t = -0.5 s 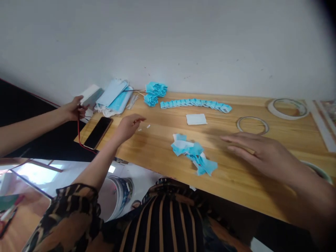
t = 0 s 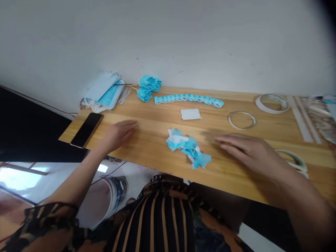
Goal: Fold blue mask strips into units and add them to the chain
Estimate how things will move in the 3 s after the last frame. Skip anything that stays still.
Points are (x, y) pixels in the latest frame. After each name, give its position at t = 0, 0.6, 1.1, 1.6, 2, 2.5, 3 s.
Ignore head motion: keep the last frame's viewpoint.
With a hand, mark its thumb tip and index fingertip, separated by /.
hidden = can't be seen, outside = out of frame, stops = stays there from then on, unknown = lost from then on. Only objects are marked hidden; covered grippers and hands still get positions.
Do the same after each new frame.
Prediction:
left hand: (134, 130)/(139, 125) (182, 120)/(186, 122) (184, 111)/(190, 112) (183, 114)/(189, 113) (183, 115)/(189, 114) (184, 117)/(189, 117) (178, 113)/(183, 115)
right hand: (223, 145)/(209, 140) (187, 143)/(182, 131) (193, 127)/(186, 119) (200, 124)/(194, 121) (202, 123)/(196, 120) (203, 121)/(196, 120) (262, 162)/(241, 158)

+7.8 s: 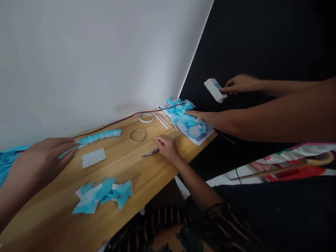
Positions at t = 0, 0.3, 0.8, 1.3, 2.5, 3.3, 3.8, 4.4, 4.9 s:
red and black cable: (123, 119) (123, 119) (123, 119) (122, 121) (105, 129) (94, 133) (93, 130) (102, 126) (102, 126)
bunch of blue mask roses: (9, 161) (9, 161) (9, 161) (9, 161) (9, 161) (9, 161) outside (6, 163) (9, 163)
left hand: (73, 149)/(75, 143) (77, 148)/(80, 144) (82, 152)/(85, 148) (47, 179)/(56, 172) (72, 179)/(78, 179) outside outside (16, 177)/outside (12, 173)/outside
right hand: (156, 139)/(152, 141) (159, 125)/(155, 124) (160, 112)/(158, 112) (155, 110)/(156, 109) (124, 123)/(121, 125) (51, 146)/(58, 145) (54, 139)/(55, 140) (38, 158)/(21, 146) (36, 157)/(26, 145)

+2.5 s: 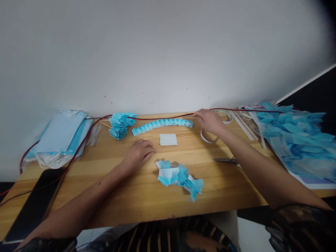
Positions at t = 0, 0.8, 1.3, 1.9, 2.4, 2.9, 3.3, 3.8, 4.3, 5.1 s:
red and black cable: (176, 116) (166, 117) (163, 114) (169, 112) stops
left hand: (154, 151)/(155, 153) (110, 132)/(109, 126) (111, 126)/(114, 122) (125, 133)/(112, 115) (123, 130)/(114, 115) (115, 131)/(102, 116) (115, 139)/(106, 124) (151, 143)/(151, 134) (161, 144)/(162, 141) (165, 143)/(166, 142)
right hand: (199, 117)/(193, 117) (143, 120)/(146, 120) (144, 114)/(142, 115) (134, 125)/(128, 113) (133, 124)/(130, 113) (153, 112)/(148, 104) (210, 123)/(203, 114) (239, 158)/(232, 145) (210, 142)/(209, 139) (218, 136)/(213, 131)

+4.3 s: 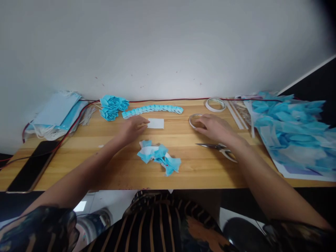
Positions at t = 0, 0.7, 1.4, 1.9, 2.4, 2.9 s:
pile of blue mask strips: (291, 131) (291, 131) (291, 131) (291, 131) (304, 136) (293, 128)
right hand: (196, 127)/(196, 126) (205, 122)/(202, 117) (209, 106)/(207, 111) unknown

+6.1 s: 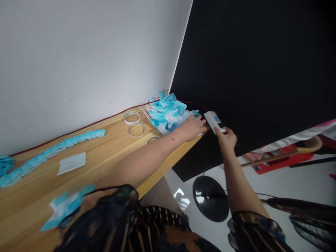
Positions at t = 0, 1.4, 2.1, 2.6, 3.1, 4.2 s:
white power bank: (215, 122) (200, 121) (200, 121) (200, 121) hidden hidden
pile of blue mask strips: (171, 114) (166, 109) (166, 109) (165, 109) (164, 113) (164, 113)
white and purple printed sheet: hidden (179, 127) (166, 134) stops
single blue mask strip: hidden (144, 118) (144, 118) (139, 111) (124, 124) (132, 114)
left hand: (195, 133)/(203, 131) (92, 148)/(100, 136) (32, 204)/(38, 185) outside/(3, 201) outside (36, 170)/(43, 162)
right hand: (214, 128)/(220, 128) (175, 131)/(182, 123) (150, 123)/(146, 118) (152, 110)/(151, 107) unknown

